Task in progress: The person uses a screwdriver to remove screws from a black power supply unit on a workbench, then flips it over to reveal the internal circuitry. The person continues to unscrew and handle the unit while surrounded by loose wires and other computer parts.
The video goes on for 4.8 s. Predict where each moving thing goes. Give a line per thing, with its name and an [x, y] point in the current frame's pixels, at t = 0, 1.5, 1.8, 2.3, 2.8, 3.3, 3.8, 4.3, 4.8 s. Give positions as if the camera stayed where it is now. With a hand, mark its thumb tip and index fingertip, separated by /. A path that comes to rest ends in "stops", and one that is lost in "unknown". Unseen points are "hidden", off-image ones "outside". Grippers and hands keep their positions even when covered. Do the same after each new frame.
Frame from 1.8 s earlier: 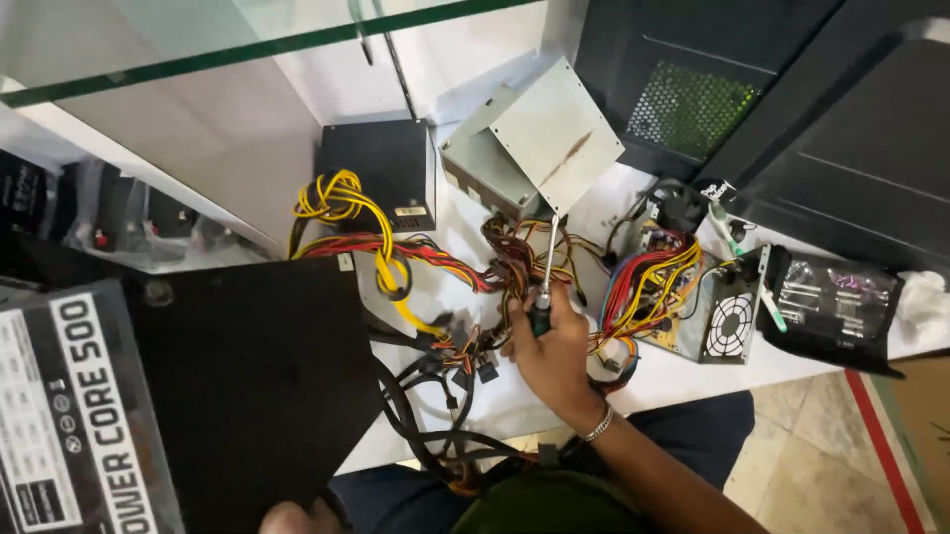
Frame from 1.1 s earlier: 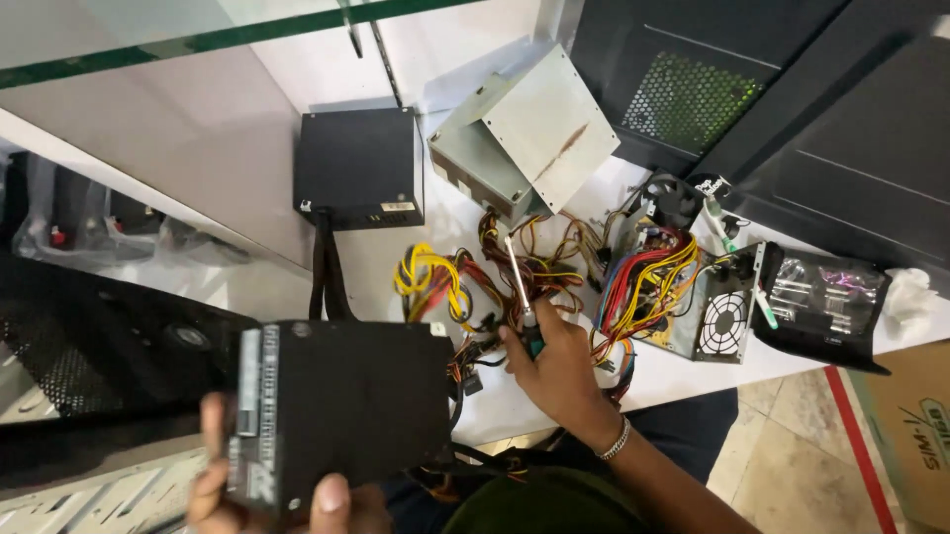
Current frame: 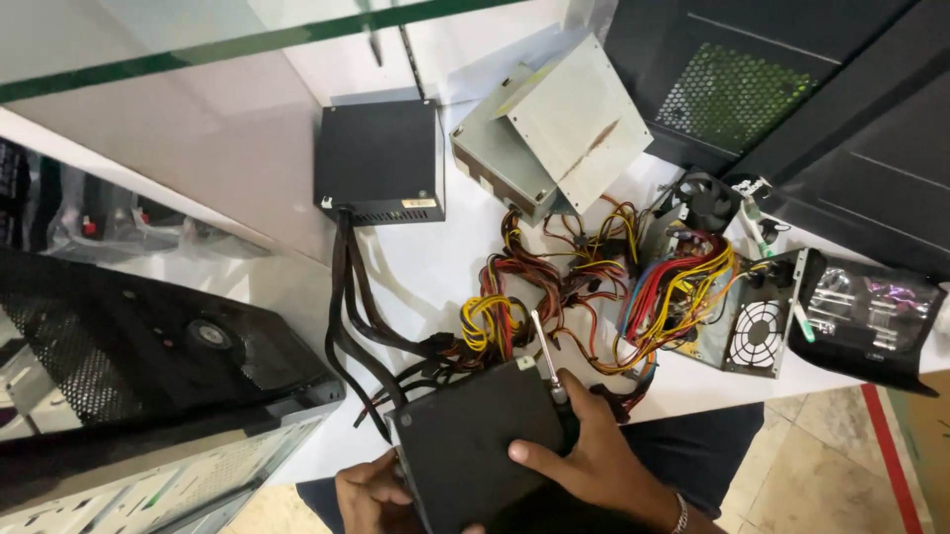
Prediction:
black Power Core 500 power supply: [478, 445] [530, 456] [494, 482] [514, 475] [494, 464] [510, 437] stops
green-handled screwdriver: [561, 400] [620, 419] [584, 447] [603, 445] [596, 427] [606, 416] [535, 286] [580, 293] [587, 294]
bundle of red, yellow and orange power cables: [493, 319] [534, 305] [493, 339] [515, 332] [520, 349] [505, 338] [500, 336] [500, 333] [492, 336]
flat-head screwdriver bit: [545, 346] [624, 365] [574, 389] [601, 385] [590, 360] [593, 361] [502, 247] [592, 251] [601, 249]
left hand: [491, 506]/[396, 461] [512, 252]/[499, 246] [499, 290]/[490, 292] [486, 278]/[469, 278] [534, 297]/[495, 321] [522, 302]/[514, 298] [520, 322]/[506, 330] [520, 317]/[508, 300] [509, 327]/[471, 327]
right hand: [512, 443]/[533, 384] [620, 468]/[582, 404] [565, 501]/[536, 428] [589, 500]/[561, 421] [541, 461]/[548, 404] [553, 435]/[572, 371] [520, 310]/[542, 290] [544, 296]/[564, 307] [549, 294]/[569, 307]

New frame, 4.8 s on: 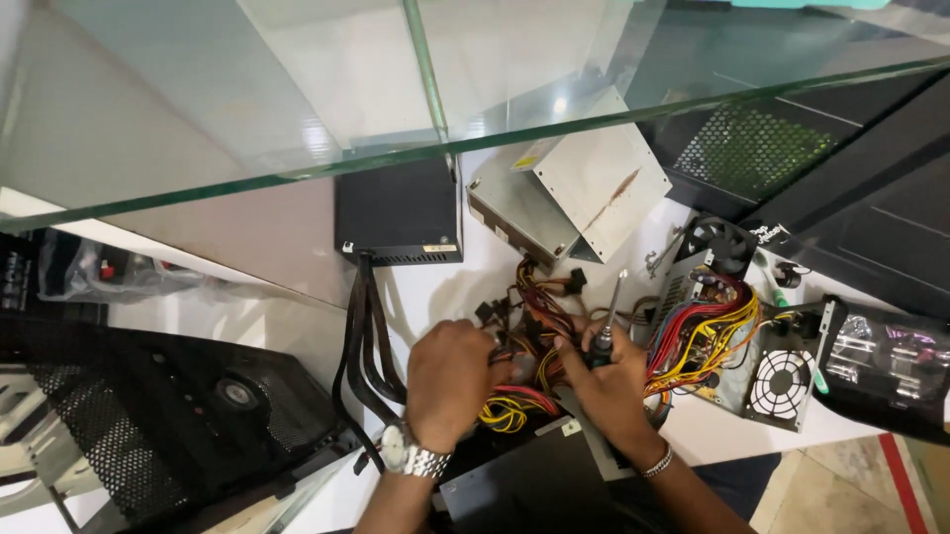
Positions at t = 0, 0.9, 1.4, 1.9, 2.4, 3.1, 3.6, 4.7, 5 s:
black Power Core 500 power supply: [527, 484] [527, 484] [524, 493] [517, 474] [519, 432] [474, 415] [476, 406] stops
green-handled screwdriver: [603, 341] [654, 433] [634, 481] [848, 479] [837, 428] [850, 440] [766, 526] [689, 322] [686, 319]
opened power supply with exposed circuit board: [733, 347] [733, 347] [733, 347] [733, 347] [735, 355] [744, 357] [671, 400] [621, 423] [621, 423]
bundle of red, yellow and orange power cables: [512, 393] [484, 354] stops
flat-head screwdriver bit: [616, 297] [623, 375] [610, 425] [727, 410] [849, 393] [879, 420] hidden [648, 284] [644, 282]
left hand: [524, 373]/[486, 373] [457, 387]/[439, 357] outside/[481, 448] outside/[440, 433] [522, 493]/[448, 413] [492, 471]/[411, 420] [501, 464]/[414, 419] [511, 458]/[424, 410] [510, 458]/[424, 410]
right hand: [564, 340]/[585, 355] [618, 432]/[627, 428] [592, 499]/[615, 490] [777, 436]/[838, 466] [803, 410]/[817, 412] [815, 406]/[820, 401] [742, 471]/[759, 471] [663, 324]/[677, 334] [654, 330]/[664, 320]

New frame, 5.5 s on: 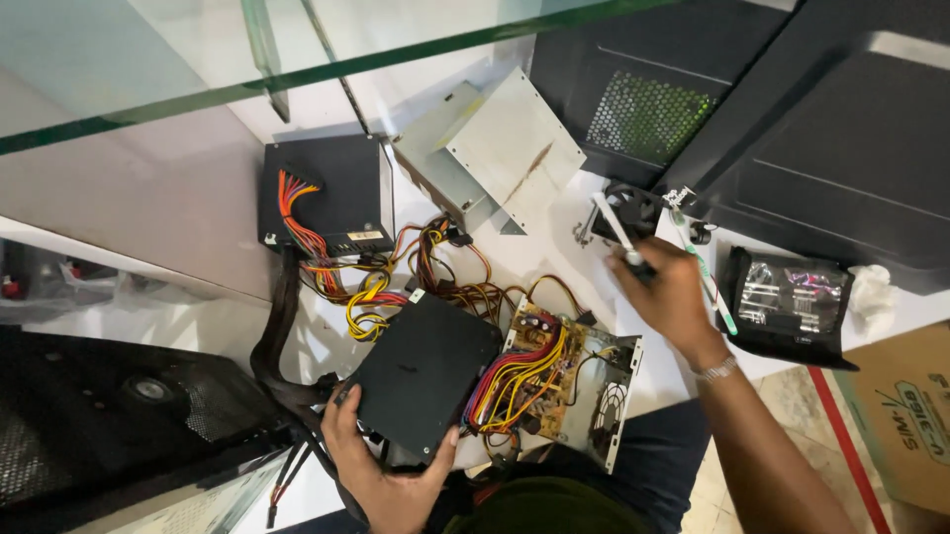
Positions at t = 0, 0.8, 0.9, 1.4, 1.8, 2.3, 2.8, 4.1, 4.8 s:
black Power Core 500 power supply: [420, 378] [425, 384] [434, 386] [480, 395] [475, 381] [466, 361] [462, 370] [501, 401] [501, 401]
green-handled screwdriver: [637, 263] [734, 293] [747, 275] [664, 413] [622, 440] [593, 476] [523, 465] [667, 431] [666, 455]
opened power supply with exposed circuit board: [557, 384] [652, 327] [664, 301] stops
flat-head screwdriver bit: [612, 221] [717, 246] [729, 224] [656, 316] [592, 396] [545, 448] [489, 430] [617, 391] [614, 421]
left hand: [447, 425]/[357, 387] [455, 428]/[365, 391] [458, 433]/[370, 393] [502, 467]/[419, 407] [481, 442]/[393, 366] [471, 418]/[394, 352] [470, 423]/[401, 347] [572, 238]/[585, 257] [576, 227]/[583, 223]
right hand: [606, 262]/[611, 258] [713, 302]/[726, 297] [726, 276]/[745, 274] [633, 414]/[640, 422] [592, 432]/[598, 425] [557, 486]/[562, 459] [493, 478]/[466, 442] [640, 430]/[622, 396] [630, 458]/[616, 426]

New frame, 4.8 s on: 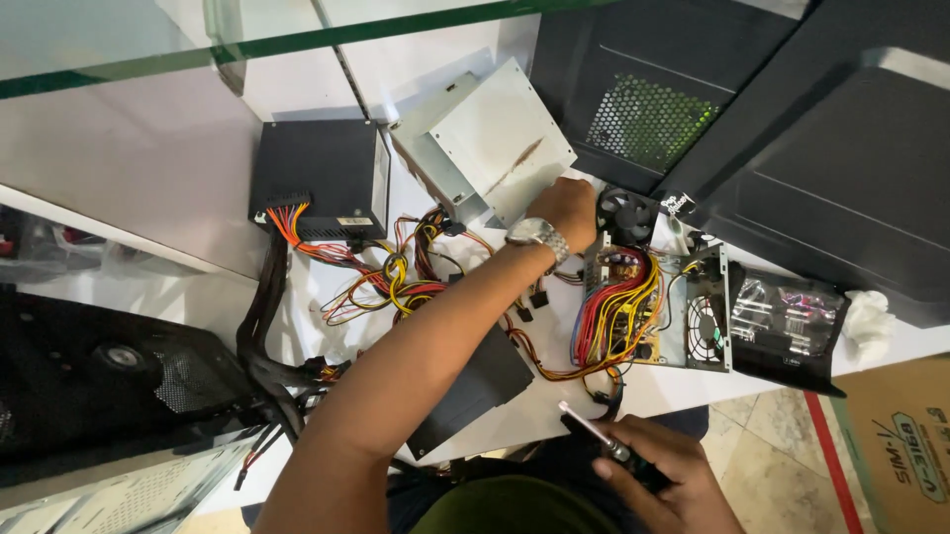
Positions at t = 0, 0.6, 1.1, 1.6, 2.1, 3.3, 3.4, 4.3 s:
green-handled screwdriver: [632, 463] [600, 458] [541, 473] [537, 467] [565, 483] [584, 408] [582, 412] [601, 200]
long thin screwdriver bit: hidden [527, 331] [493, 380] [490, 377] [499, 396] hidden hidden hidden
flat-head screwdriver bit: [585, 424] [589, 381] [513, 422] [504, 428] [530, 461] [537, 405] [536, 410] [555, 206]
left hand: [570, 226]/[577, 223] [514, 353]/[513, 327] [508, 435]/[522, 416] [503, 427]/[516, 424] [503, 452]/[529, 432] [540, 421]/[555, 399] [538, 421]/[559, 404] [546, 427]/[558, 400]
right hand: [597, 462]/[586, 429] [602, 431]/[573, 425] [536, 457]/[510, 463] [525, 460]/[500, 473] [539, 490]/[540, 481] [601, 400]/[574, 386] [593, 404]/[568, 386] [591, 223]/[594, 223]

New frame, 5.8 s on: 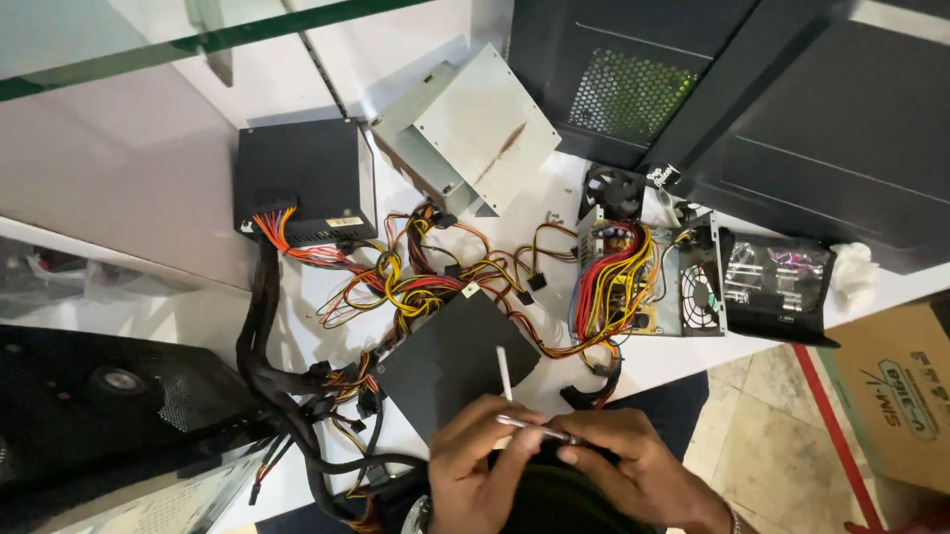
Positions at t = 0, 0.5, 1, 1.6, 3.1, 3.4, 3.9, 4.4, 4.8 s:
green-handled screwdriver: [582, 444] [624, 455] [790, 297] [812, 295] [552, 441] [551, 446] [559, 453] [565, 451] [608, 472]
long thin screwdriver bit: [505, 377] [549, 388] [518, 386] [505, 390] [494, 417] [498, 421] [507, 422] [518, 438] [505, 436]
flat-head screwdriver bit: [522, 424] [580, 445] [759, 268] [757, 279] [758, 294] stops
left hand: [535, 427]/[543, 421] [578, 446]/[585, 425] [540, 423]/[558, 413] [524, 421]/[503, 366] [505, 420]/[535, 412] [512, 428]/[542, 423] [520, 426]/[545, 421] [537, 439]/[555, 436] [523, 436]/[537, 441]
right hand: [558, 450]/[548, 444] [584, 465]/[593, 457] [765, 290]/[773, 282] [777, 312]/[786, 280] [532, 450]/[520, 433] [543, 459]/[517, 428] [545, 463]/[533, 438] [547, 457]/[539, 440] [608, 510]/[584, 452]

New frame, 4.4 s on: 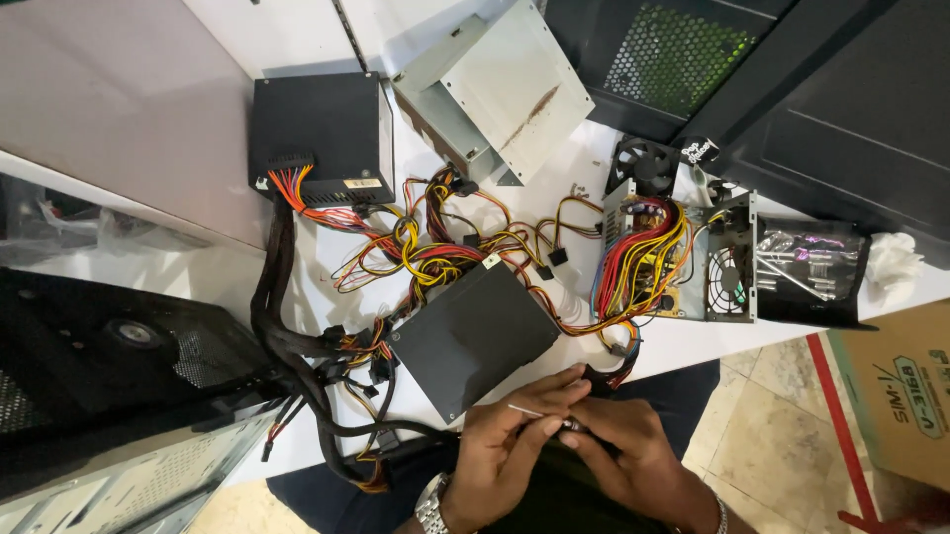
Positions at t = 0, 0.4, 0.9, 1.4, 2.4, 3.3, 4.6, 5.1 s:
black Power Core 500 power supply: [472, 337] [472, 337] [472, 337] [459, 336] [455, 334] [446, 335] stops
green-handled screwdriver: [579, 429] [624, 453] [766, 371] [691, 364] [648, 408] [614, 367] [633, 396] [718, 360]
long thin screwdriver bit: [534, 414] [520, 411] [604, 365] [563, 350] [553, 363] [519, 347] [533, 358] [604, 335]
left hand: [554, 416]/[573, 414] [540, 412]/[554, 418] [578, 397]/[546, 334] [498, 375]/[525, 321] [535, 378]/[521, 321] [532, 365]/[524, 318] [513, 358]/[524, 327] [540, 336]/[532, 324]
right hand: [561, 434]/[553, 416] [621, 490]/[600, 431] [792, 396]/[869, 347] [702, 389]/[771, 339] [691, 425]/[651, 381] [646, 398]/[657, 319] [673, 423]/[682, 394] [746, 310]/[713, 260]

